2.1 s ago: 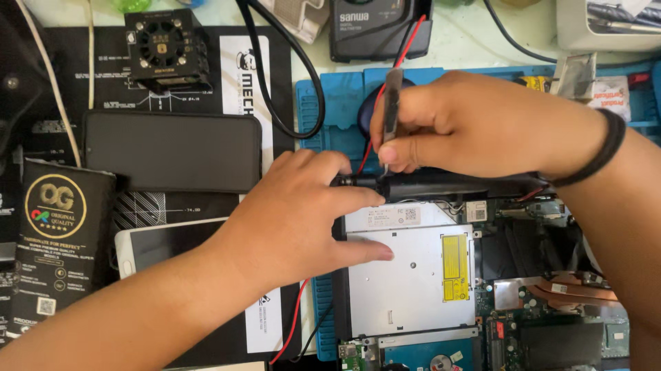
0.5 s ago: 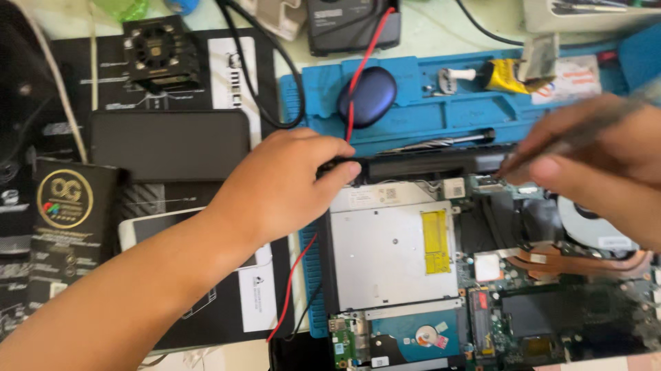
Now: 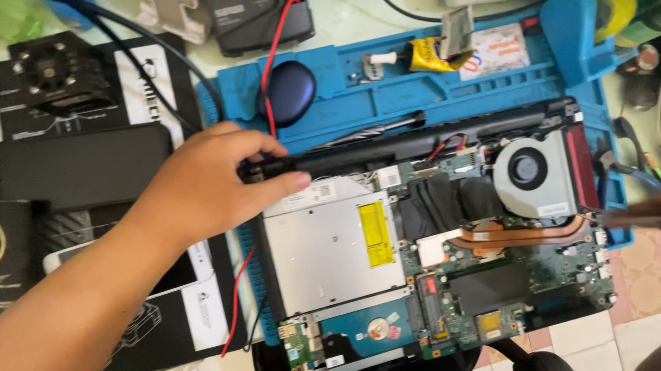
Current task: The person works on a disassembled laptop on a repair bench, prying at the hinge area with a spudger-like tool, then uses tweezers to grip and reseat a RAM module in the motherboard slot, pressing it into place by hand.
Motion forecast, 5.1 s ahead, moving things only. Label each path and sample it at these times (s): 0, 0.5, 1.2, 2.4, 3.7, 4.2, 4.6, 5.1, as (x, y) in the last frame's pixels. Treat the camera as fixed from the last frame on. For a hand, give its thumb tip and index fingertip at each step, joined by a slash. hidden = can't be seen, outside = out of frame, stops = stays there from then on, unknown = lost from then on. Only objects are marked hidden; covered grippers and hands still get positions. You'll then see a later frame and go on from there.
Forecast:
metal tweezers: (632, 218) (629, 185) (625, 127) (517, 143) hidden (616, 257) (604, 263) (597, 264)
opened laptop with exposed motherboard: (432, 245) (432, 245) (432, 245) (432, 245) (432, 245) (432, 245) (430, 233) (452, 238)
left hand: (301, 187)/(279, 158) (287, 184)/(253, 166) (247, 185)/(222, 167) (376, 162)/(366, 131) (362, 157)/(355, 131) (202, 285)/(177, 259) (204, 289)/(166, 261) (222, 278)/(182, 243)
right hand: (613, 232)/(609, 230) (658, 236)/(638, 245) (634, 159)/(644, 146) (507, 137)/(466, 156) (646, 194)/(603, 170) (568, 253)/(571, 242) (562, 260)/(558, 239) (567, 260)/(560, 239)

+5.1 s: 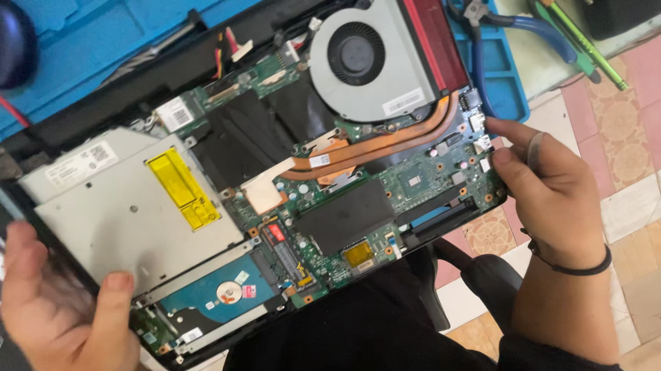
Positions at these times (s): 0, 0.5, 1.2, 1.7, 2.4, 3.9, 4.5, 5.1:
metal tweezers: (533, 153) (426, 197) (444, 250) (455, 256) (530, 237) (565, 158) (522, 188) (532, 196)
black RAM cover flap: (346, 216) (346, 216) (372, 246) (373, 247) (345, 220) stops
left hand: (120, 271)/(41, 252) (152, 256)/(76, 224) (171, 254)/(96, 220) (175, 257)/(99, 223) (186, 276)/(102, 231) (135, 285)/(91, 236) (122, 281)/(86, 232) (144, 282)/(112, 241)
right hand: (501, 157)/(494, 134) (413, 189)/(400, 155) (436, 248)/(423, 230) (436, 249)/(430, 236) (445, 203)/(473, 183) (549, 168)/(552, 159) (484, 192)/(485, 178) (494, 202)/(499, 187)

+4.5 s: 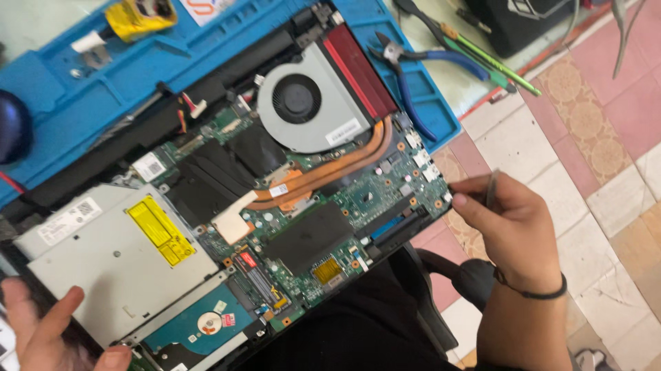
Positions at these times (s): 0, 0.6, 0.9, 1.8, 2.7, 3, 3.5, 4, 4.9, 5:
metal tweezers: (491, 193) (503, 199) (519, 196) (549, 176) (559, 171) (559, 169) hidden hidden (425, 308) (409, 320)
opened laptop with exposed motherboard: (236, 211) (247, 216) (260, 217) (288, 202) (298, 193) (303, 185) (303, 179) (306, 173) (264, 195) (265, 194)
left hand: (116, 334)/(81, 290) (139, 333)/(106, 296) (151, 339)/(110, 295) (168, 332)/(119, 286) (178, 320)/(122, 275) (184, 309)/(127, 269) (179, 309)/(123, 266) (192, 301)/(131, 266) (205, 299)/(142, 260) (207, 299)/(141, 262)
right hand: (458, 202)/(456, 189) (470, 211)/(472, 196) (481, 208)/(487, 194) (507, 193)/(513, 181) (514, 185)/(522, 172) (520, 180)/(526, 168) (525, 178)/(531, 156) (530, 175)/(530, 155) (424, 316)/(420, 296) (403, 326)/(388, 322)

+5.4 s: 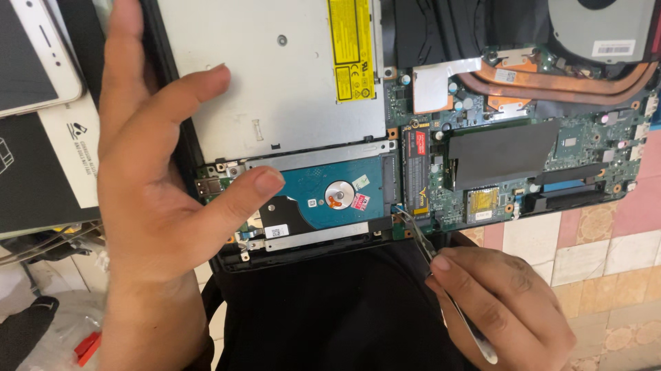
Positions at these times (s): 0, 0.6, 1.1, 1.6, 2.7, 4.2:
metal tweezers: (444, 280) (464, 286) (522, 257) (565, 235) (526, 247) (555, 150)
left hand: (278, 173)/(229, 92) (278, 176)/(233, 89) (182, 120)/(234, 89) (171, 160)/(166, 116) (363, 267)/(365, 208) (339, 271)/(366, 212)
right hand: (428, 272)/(443, 262) (451, 279)/(469, 273) (549, 238)/(559, 225) (559, 222)/(556, 209) (523, 252)/(521, 237) (547, 173)/(506, 155)

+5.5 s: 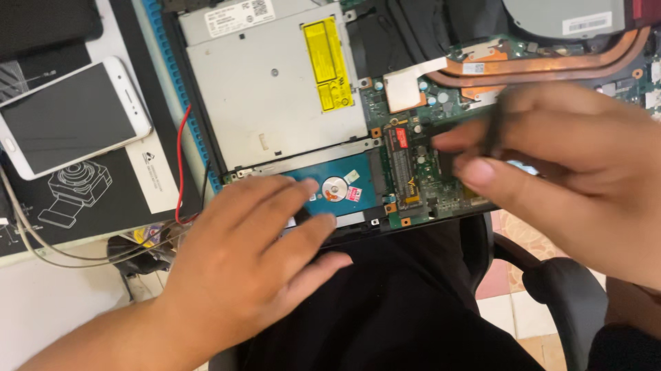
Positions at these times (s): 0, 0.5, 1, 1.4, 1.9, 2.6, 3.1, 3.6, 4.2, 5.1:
metal tweezers: (494, 134) (460, 167) (520, 170) (532, 184) (603, 165) (625, 187) (603, 185) (507, 140) (442, 283) (428, 275)
left hand: (340, 266)/(326, 218) (357, 251)/(354, 198) (373, 268)/(388, 201) (370, 265)/(388, 203) (363, 270)/(364, 206) (360, 275)/(372, 204) (367, 264)/(370, 207) (363, 259)/(374, 210) (371, 255)/(370, 195) (362, 250)/(355, 196)
right hand: (473, 171)/(457, 139) (446, 198)/(452, 177) (487, 200)/(498, 186) (487, 210)/(481, 184) (585, 171)/(553, 162) outside/(628, 140) (636, 158)/(612, 139) (468, 186)/(473, 155) (419, 276)/(454, 278) (404, 269)/(442, 267)

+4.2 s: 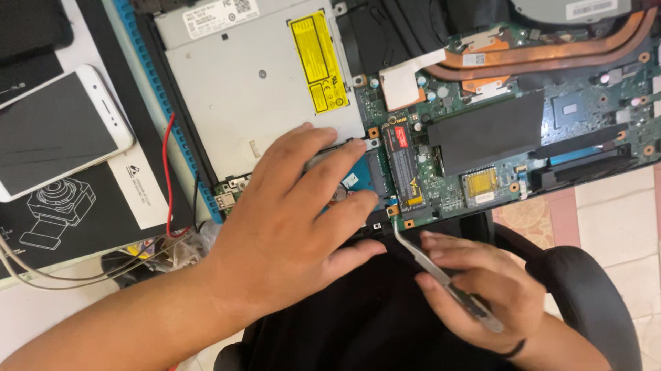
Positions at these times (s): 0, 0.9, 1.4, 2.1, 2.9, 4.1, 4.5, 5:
metal tweezers: (446, 280) (432, 272) (429, 274) (425, 271) (478, 276) (502, 200) (523, 87) (433, 213)
left hand: (373, 257)/(369, 196) (363, 253)/(354, 198) (364, 252)/(355, 197) (364, 251)/(355, 199) (365, 255)/(356, 201) (427, 308)/(387, 269) (313, 284)/(271, 260) (407, 250)/(405, 233)
right hand: (422, 273)/(459, 274) (407, 267)/(447, 264) (404, 266)/(440, 271) (403, 271)/(438, 276) (472, 286)/(479, 261) (499, 207)/(515, 164) (483, 130)/(488, 96) (474, 208)/(458, 181)

